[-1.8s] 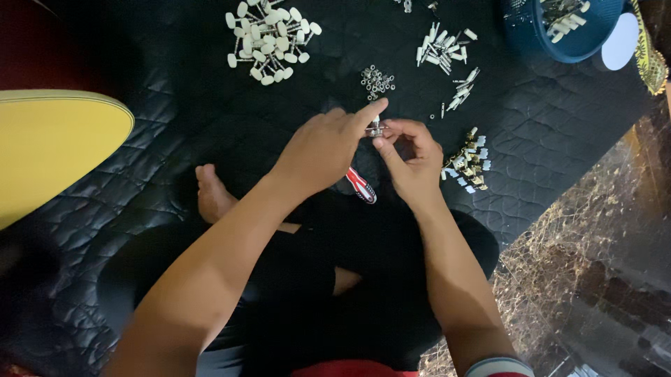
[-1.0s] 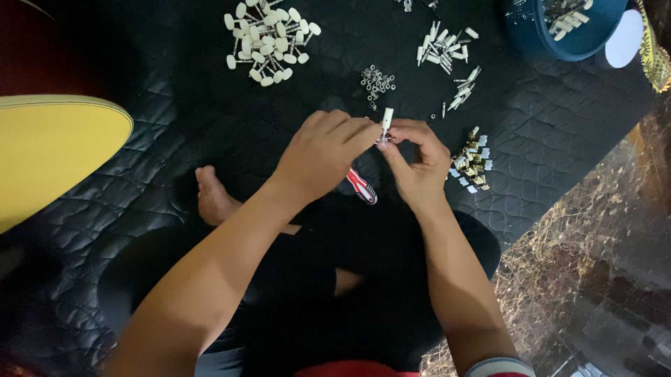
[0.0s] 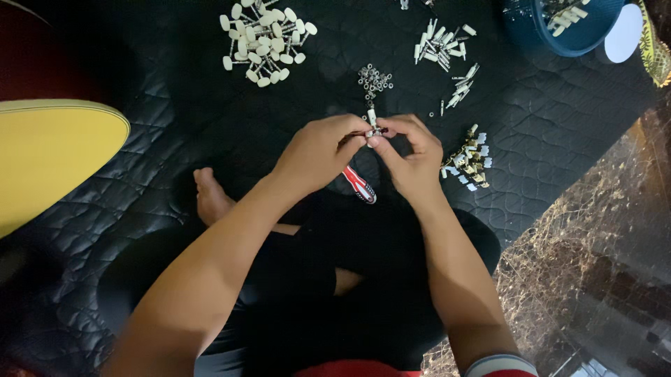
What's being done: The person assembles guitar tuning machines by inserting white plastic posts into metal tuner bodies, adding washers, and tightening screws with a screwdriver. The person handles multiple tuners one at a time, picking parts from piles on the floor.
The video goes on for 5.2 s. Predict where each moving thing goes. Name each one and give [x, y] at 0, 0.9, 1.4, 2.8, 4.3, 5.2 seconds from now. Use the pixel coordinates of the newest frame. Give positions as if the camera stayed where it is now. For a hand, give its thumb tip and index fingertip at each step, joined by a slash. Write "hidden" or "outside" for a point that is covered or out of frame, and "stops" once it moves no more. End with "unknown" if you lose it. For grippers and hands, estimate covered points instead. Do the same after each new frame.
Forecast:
metal tuner plate assembly: [373, 133] [324, 67] [331, 70] [366, 104] [391, 119] [386, 131]
left hand: [361, 142]/[368, 136] [307, 94]/[324, 88] [315, 98]/[334, 92] [347, 128]/[357, 118] [370, 136]/[383, 130] [368, 144]/[381, 137]
right hand: [369, 139]/[378, 122] [438, 105]/[440, 88] [385, 139]/[389, 122] [332, 146]/[339, 129] [386, 151]/[394, 137] [379, 149]/[390, 143]

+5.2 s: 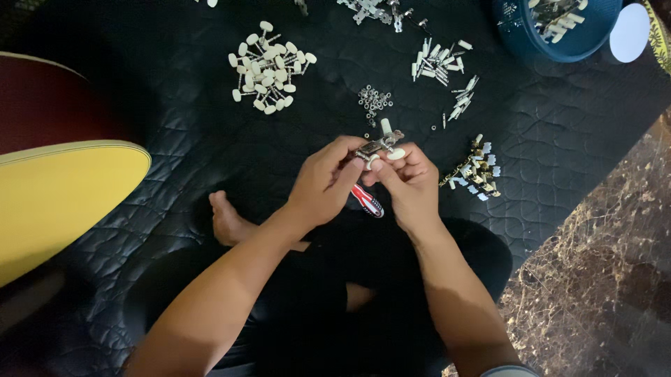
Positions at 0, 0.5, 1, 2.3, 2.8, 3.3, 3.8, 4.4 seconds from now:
metal tuner plate assembly: [377, 146] [373, 147] [335, 111] [332, 107] stops
tuning key with white oval knob: [370, 160] [367, 160] [335, 137] stops
left hand: [358, 158]/[371, 152] [359, 156]/[367, 148] [322, 128]/[335, 130] stops
right hand: [373, 162]/[384, 156] [365, 163]/[378, 160] [406, 139]/[406, 132] [365, 144]/[367, 140] [366, 149]/[366, 141] [367, 148]/[369, 135] [366, 143]/[366, 138] [368, 142]/[368, 138]

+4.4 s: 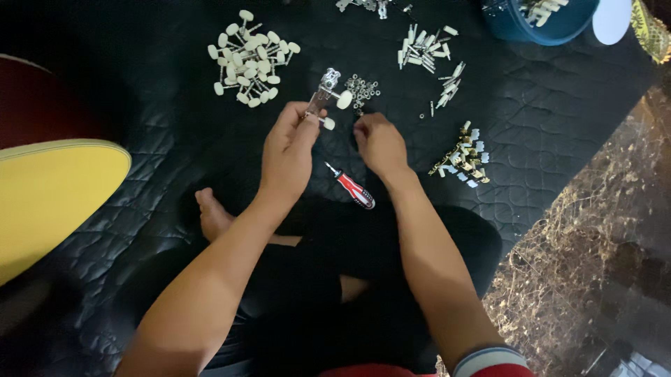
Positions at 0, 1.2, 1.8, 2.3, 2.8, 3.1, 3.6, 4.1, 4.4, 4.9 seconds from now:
metal tuner plate assembly: [323, 93] [320, 97] [315, 104] [325, 115] [341, 132] [343, 131] [349, 127] [328, 103] [329, 104] [341, 116]
tuning key with white oval knob: [325, 121] [323, 124] [316, 135] [323, 149] [334, 159] [336, 157] [344, 157] [327, 130] [328, 130] [336, 134]
white plastic string post: hidden hidden hidden [368, 137] [354, 141] hidden hidden hidden hidden [321, 105]
left hand: [312, 120]/[324, 118] [310, 121]/[324, 122] [311, 120]/[320, 138] [323, 133]/[340, 129] [331, 143]/[358, 123] [333, 143]/[358, 124] [336, 145]/[357, 130] [315, 123]/[329, 108] [318, 121]/[333, 103] [328, 128]/[340, 109]
right hand: [358, 132]/[358, 128] [442, 109]/[439, 98] [455, 85]/[458, 80] [371, 148]/[378, 130] [358, 146]/[360, 132] [352, 145]/[355, 133] [356, 139]/[357, 129] [353, 136]/[349, 126] [356, 135]/[359, 123] [347, 139]/[345, 135]

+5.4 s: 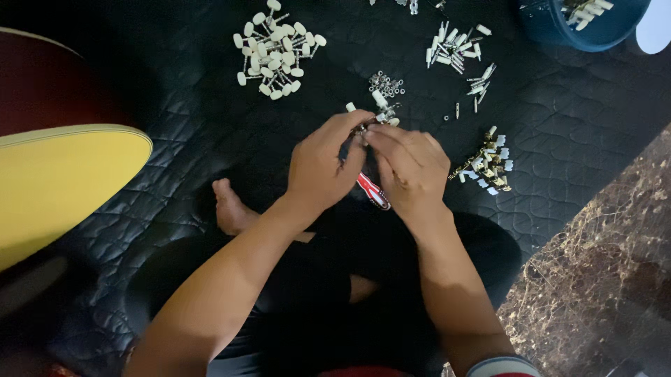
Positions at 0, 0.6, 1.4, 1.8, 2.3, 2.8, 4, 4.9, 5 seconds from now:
metal tuner plate assembly: [372, 124] [387, 137] [390, 142] [386, 129] [345, 133] [343, 131] [345, 126] [332, 113] [334, 114]
tuning key with white oval knob: [363, 139] [378, 155] [378, 161] [376, 156] [341, 151] [339, 151] [340, 144] [334, 132] [334, 132]
white plastic string post: [351, 108] [370, 123] [372, 127] [366, 122] hidden hidden hidden hidden hidden
left hand: [361, 139]/[371, 115] [373, 153]/[389, 130] [374, 155]/[389, 131] [368, 146]/[381, 126] [336, 144]/[344, 136] [335, 142]/[343, 133] [329, 140]/[342, 130] [319, 129]/[331, 116] [322, 131]/[333, 118]
right hand: [373, 138]/[363, 133] [376, 151]/[414, 89] [377, 153]/[401, 101] [372, 144]/[387, 100] [338, 143]/[343, 121] [337, 139]/[342, 119] [336, 135]/[349, 111] [376, 128]/[374, 124] [376, 128]/[374, 123]

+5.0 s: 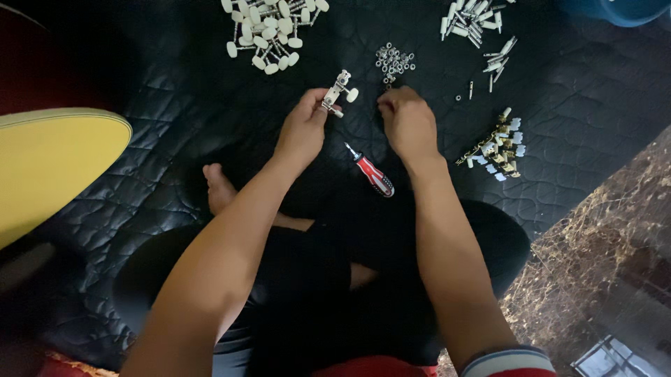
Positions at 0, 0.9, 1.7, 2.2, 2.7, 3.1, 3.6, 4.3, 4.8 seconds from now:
metal tuner plate assembly: [335, 91] [350, 96] [359, 106] [359, 101] [358, 100] [359, 101] [362, 97] [360, 101] [359, 103]
tuning key with white oval knob: [335, 112] [346, 117] [353, 125] stops
left hand: [322, 111]/[334, 96] [335, 116]/[348, 97] [342, 121]/[356, 105] stops
right hand: [381, 107]/[379, 101] [346, 109]/[345, 110] [353, 116]/[356, 112] [356, 114]/[352, 113] [355, 115]/[357, 119] [353, 107]/[348, 108] [356, 110]/[350, 107] stops

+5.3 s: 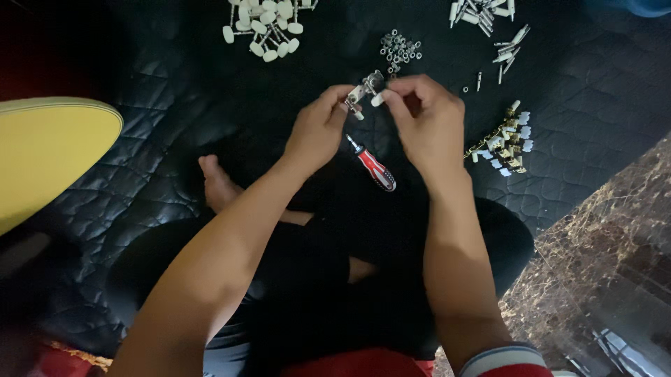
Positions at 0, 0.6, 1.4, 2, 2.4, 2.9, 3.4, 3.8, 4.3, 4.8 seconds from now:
metal tuner plate assembly: [363, 89] [357, 79] [378, 87] [378, 89] [377, 90] [361, 107] [349, 117] stops
red-handled screwdriver: [374, 167] [412, 139] [391, 152] [384, 152] [386, 149] [362, 136] [345, 132] [340, 133] [346, 133] [349, 132]
tuning key with white oval knob: [356, 113] [355, 103] [371, 112] [372, 114] [371, 114] [358, 127] [347, 134] stops
left hand: [343, 107]/[356, 92] [339, 95]/[353, 78] [356, 102]/[370, 84] [356, 105]/[371, 87] [356, 104]/[371, 84] [344, 119]/[357, 106] [335, 127]/[350, 116] [335, 130]/[350, 119] stops
right hand: [383, 92]/[387, 90] [418, 147]/[418, 134] [398, 157]/[399, 144] [396, 154]/[394, 141] [396, 155]/[399, 142] [380, 150]/[380, 130] [360, 139]/[364, 129] [354, 135]/[359, 121] [353, 130]/[365, 119] [356, 134]/[371, 120]

